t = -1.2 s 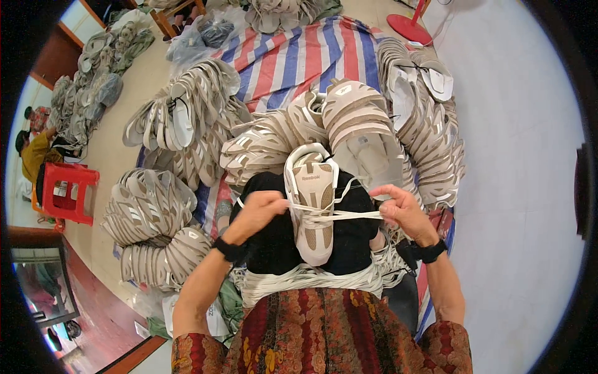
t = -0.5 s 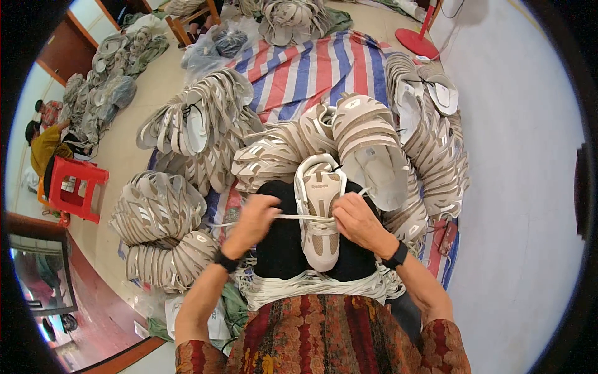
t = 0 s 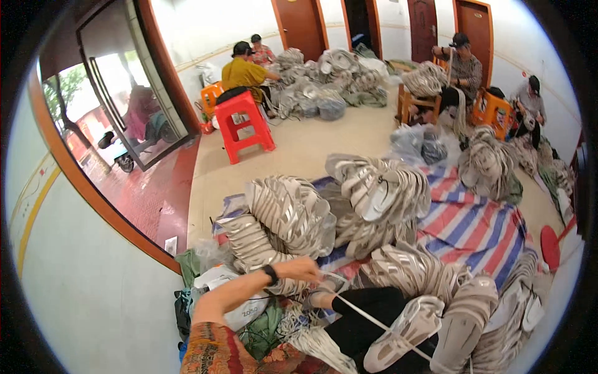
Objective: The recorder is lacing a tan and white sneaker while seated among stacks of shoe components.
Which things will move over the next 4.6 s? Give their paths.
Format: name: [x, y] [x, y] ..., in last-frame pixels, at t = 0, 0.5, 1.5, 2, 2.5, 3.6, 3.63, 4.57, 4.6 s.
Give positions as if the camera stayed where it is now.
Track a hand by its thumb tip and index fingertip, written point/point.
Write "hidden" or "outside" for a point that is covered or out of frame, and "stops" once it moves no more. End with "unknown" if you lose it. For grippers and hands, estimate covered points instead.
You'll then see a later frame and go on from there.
white shoelace: [381, 325] [299, 300] [414, 345] [358, 319] [371, 326] [392, 339] [393, 339] [424, 340] [425, 342]
tan and white sneaker: [411, 334] [413, 334] [408, 330] [403, 330] [430, 323] [408, 335] stops
left hand: [319, 282]/[316, 280] [196, 224]/[198, 222] [417, 339]/[417, 339] [422, 348]/[418, 346] [437, 354]/[435, 353] [392, 332]/[389, 333] [392, 331]/[389, 333] [397, 329]/[398, 328] [398, 330]/[399, 329]

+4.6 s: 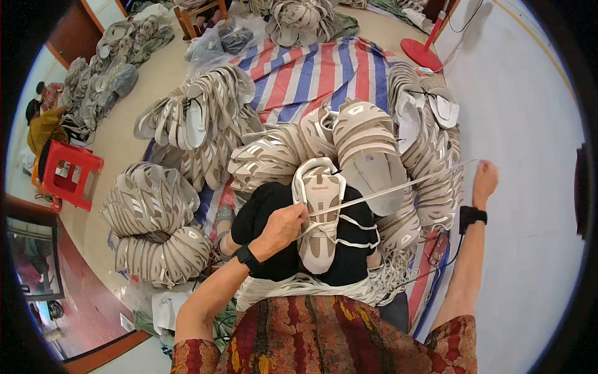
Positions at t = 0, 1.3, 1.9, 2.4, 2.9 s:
white shoelace: [341, 206] [319, 214] [332, 218] [311, 210] [329, 220]
left hand: [303, 218]/[303, 217] [299, 215]/[296, 206] [326, 216]/[326, 212] [194, 194]/[192, 192] [293, 204]/[288, 198]
right hand: [471, 162]/[472, 159] [349, 199]/[347, 194] [336, 219]/[334, 214] [372, 196]/[371, 182] [364, 238]/[366, 219]

